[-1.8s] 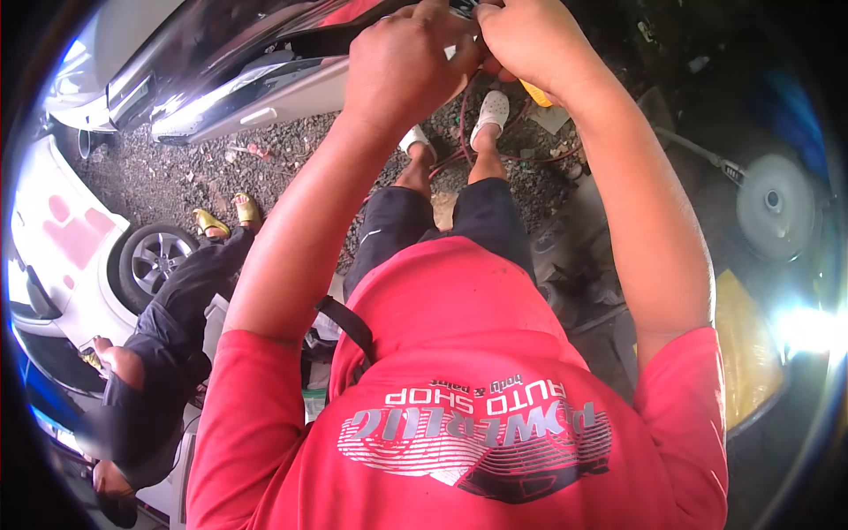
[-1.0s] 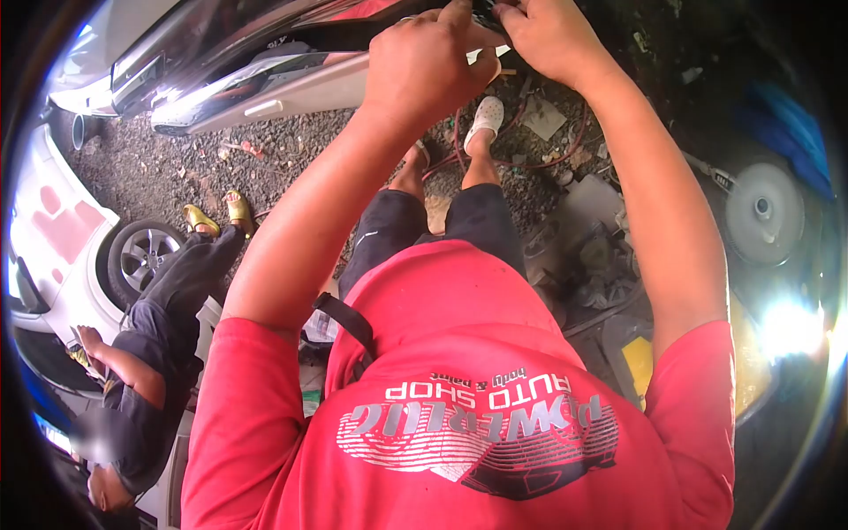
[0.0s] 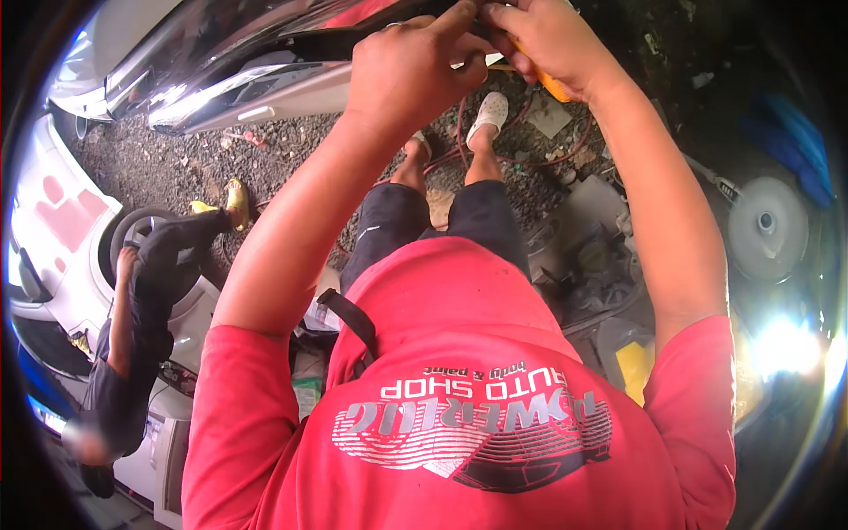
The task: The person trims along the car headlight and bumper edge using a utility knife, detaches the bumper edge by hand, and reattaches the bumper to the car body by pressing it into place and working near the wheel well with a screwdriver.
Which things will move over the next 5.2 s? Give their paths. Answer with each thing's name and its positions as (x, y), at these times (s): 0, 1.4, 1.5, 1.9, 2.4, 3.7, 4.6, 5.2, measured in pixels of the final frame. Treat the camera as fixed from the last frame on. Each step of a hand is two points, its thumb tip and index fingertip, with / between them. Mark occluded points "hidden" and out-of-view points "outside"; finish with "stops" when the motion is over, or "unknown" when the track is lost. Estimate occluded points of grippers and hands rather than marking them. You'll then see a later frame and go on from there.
yellow-handled screwdriver: (550, 82) (527, 120) (516, 111) (520, 100) (555, 112) (502, 35) hidden hidden
white car front bumper: (311, 90) (302, 98) (301, 96) (296, 102) (297, 103) (304, 100) stops
left hand: (475, 61)/(470, 9) (482, 71)/(482, 15) (477, 70)/(478, 14) (472, 56)/outside (470, 76)/(480, 21) (473, 79)/(495, 23) (484, 75)/(491, 23) (481, 76)/(483, 12)
right hand: (494, 12)/(468, 13) (504, 21)/(505, 22) (499, 25)/(493, 29) (487, 4)/(488, 7) (519, 27)/(521, 27) (533, 59)/(527, 37) (526, 47)/(523, 42) (528, 56)/(518, 30)

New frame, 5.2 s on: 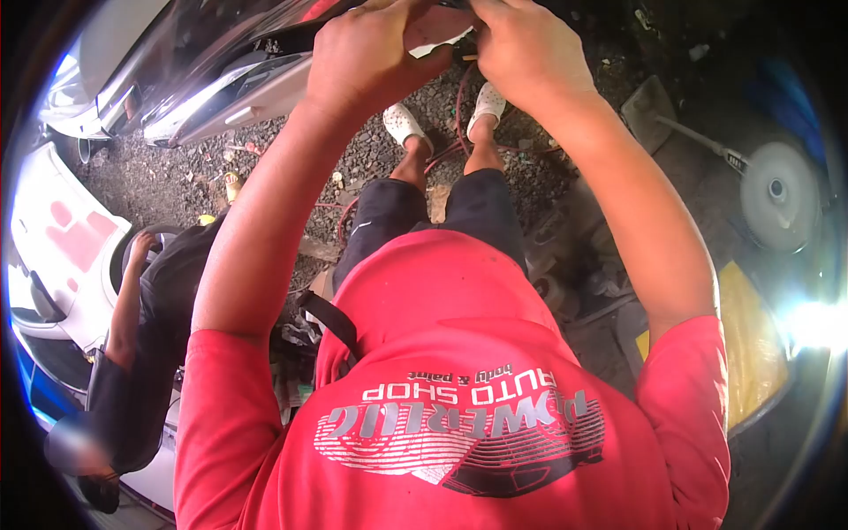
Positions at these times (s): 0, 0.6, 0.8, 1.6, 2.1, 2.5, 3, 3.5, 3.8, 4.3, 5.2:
yellow-handled screwdriver: hidden (506, 2) outside (481, 3) (479, 7) (499, 23) (526, 48) (504, 27) (490, 15) (520, 25) (515, 14)
white car front bumper: (278, 93) (276, 91) (276, 88) (267, 94) (274, 95) (272, 97) (428, 52) (412, 50) (419, 48) (427, 51) (406, 76)
left hand: (447, 46)/outside (438, 47)/outside (442, 47)/outside (444, 47)/outside (445, 53)/outside (451, 55)/outside (447, 49)/outside (428, 46)/outside (433, 45)/outside (437, 48)/(417, 3) (431, 45)/(400, 2)
right hand: (494, 20)/outside (497, 1)/outside outside (477, 31)/(480, 22) (496, 10)/(492, 2) (471, 28)/(479, 24) (536, 51)/(530, 44) (483, 31)/(486, 16) (506, 40)/(504, 27) (531, 57)/(524, 38) (509, 68)/(498, 29)

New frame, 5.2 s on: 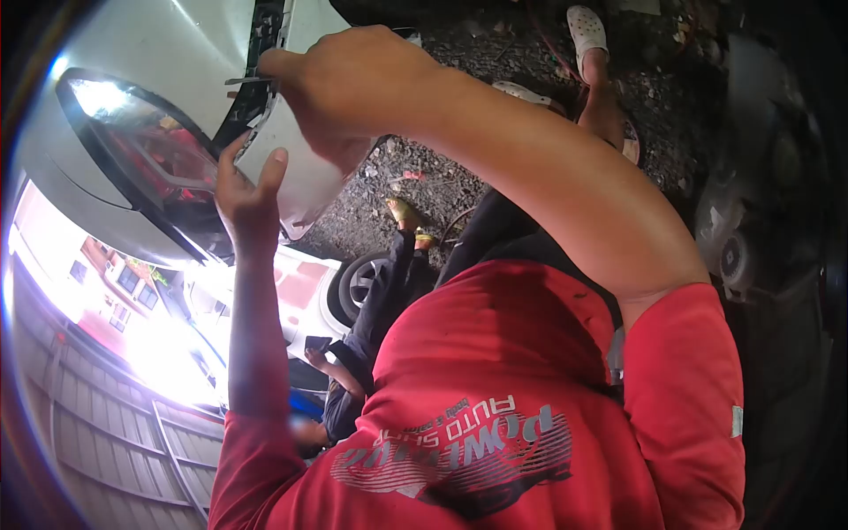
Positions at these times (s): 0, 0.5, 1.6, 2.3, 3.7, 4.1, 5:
yellow-handled screwdriver: (257, 81) (256, 80) (270, 33) (267, 27) outside outside (688, 114)
white car front bumper: (307, 172) (299, 175) (304, 135) (315, 77) (329, 84) (300, 50) (206, 133)
left hand: (280, 152)/(251, 138) (268, 164)/(243, 136) (274, 154)/(228, 130) (348, 82)/(280, 71) (334, 90)/(269, 67) (336, 91)/(263, 68) (327, 219)/(302, 181)
right hand: (326, 103)/(293, 80) (307, 99)/(291, 80) (335, 50)/(299, 21) (331, 60)/(306, 20) (310, 8)/(307, 1) outside (690, 129)/(692, 109)

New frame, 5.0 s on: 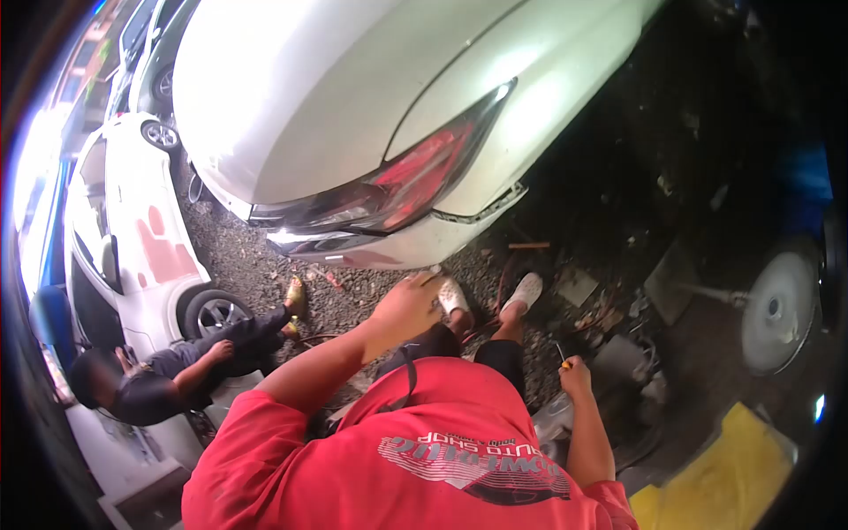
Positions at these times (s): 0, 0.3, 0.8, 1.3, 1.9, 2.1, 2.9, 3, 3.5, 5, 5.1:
yellow-handled screwdriver: (564, 362) (597, 343) (635, 327) (641, 335) (631, 332) (629, 335) (635, 336) (635, 337) (634, 348) (641, 131) (619, 136)
left hand: (439, 307)/(442, 280) (388, 315)/(375, 316) (440, 251)/(413, 204) (448, 203)/(404, 152) (456, 254)/(431, 196) (460, 269)/(448, 212) (468, 267)/(452, 213) (469, 266)/(453, 214) (473, 311)/(463, 294) (571, 273)/(552, 264) (569, 259)/(548, 248)
right hand: (562, 368)/(567, 361) (598, 355)/(601, 345) (634, 339)/(635, 330) (637, 346)/(639, 341) (635, 337)/(635, 333) (632, 342)/(631, 342) (638, 346)/(635, 347) (637, 347)/(634, 348) (634, 354)/(632, 354) (643, 132)/(637, 130) (623, 137)/(617, 135)

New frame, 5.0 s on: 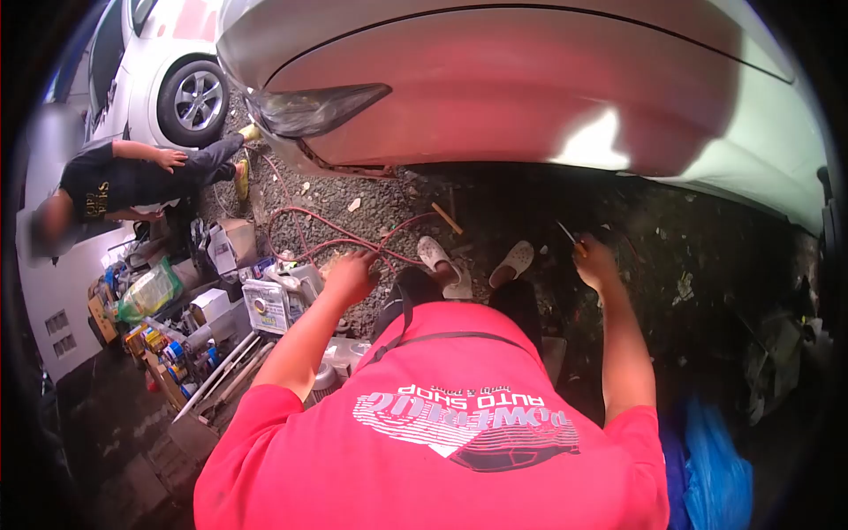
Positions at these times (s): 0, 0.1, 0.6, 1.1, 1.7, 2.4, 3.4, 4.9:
yellow-handled screwdriver: (578, 246) (551, 228) hidden hidden (485, 135) (463, 140) (475, 121) (506, 145)
white car front bumper: (302, 160) (302, 160) (302, 160) (319, 151) (285, 163) (285, 165) (311, 138) (342, 173)
left hand: (379, 275)/(377, 255) (388, 264)/(386, 242) (420, 187)/(397, 159) (417, 169)/(392, 158) (414, 164)/(384, 152) (417, 161)/(388, 138) (448, 164)/(459, 126) (461, 136)/(465, 129)
right hand: (577, 249)/(577, 242) (552, 232)/(551, 225) (490, 149)/(491, 130) (491, 124)/(493, 125) (485, 143)/(485, 135) (468, 148)/(468, 141) (473, 129)/(472, 122) (500, 130)/(493, 119)

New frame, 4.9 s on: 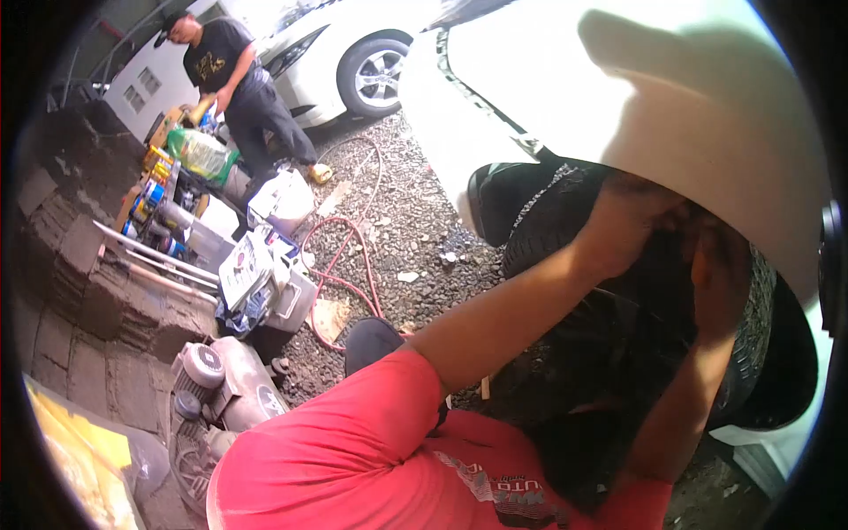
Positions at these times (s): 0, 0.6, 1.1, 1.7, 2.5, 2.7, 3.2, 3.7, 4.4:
yellow-handled screwdriver: (700, 268) (693, 257) (694, 259) (699, 264) (692, 263) (690, 261) (620, 237) (606, 182) (579, 176)
left hand: (671, 178)/(678, 175) (679, 185)/(684, 177) (678, 191)/(687, 183) (675, 170)/(704, 185) (543, 221)/(522, 167) (541, 210)/(527, 166) (562, 211)/(554, 162) (549, 196)/(553, 165) (555, 203)/(557, 172)
right hand: (709, 231)/(703, 213) (711, 222)/(697, 209) (712, 225)/(702, 207) (717, 233)/(708, 213) (697, 234)/(695, 209) (696, 233)/(693, 210) (639, 252)/(640, 233) (596, 171)/(610, 160) (569, 171)/(584, 164)

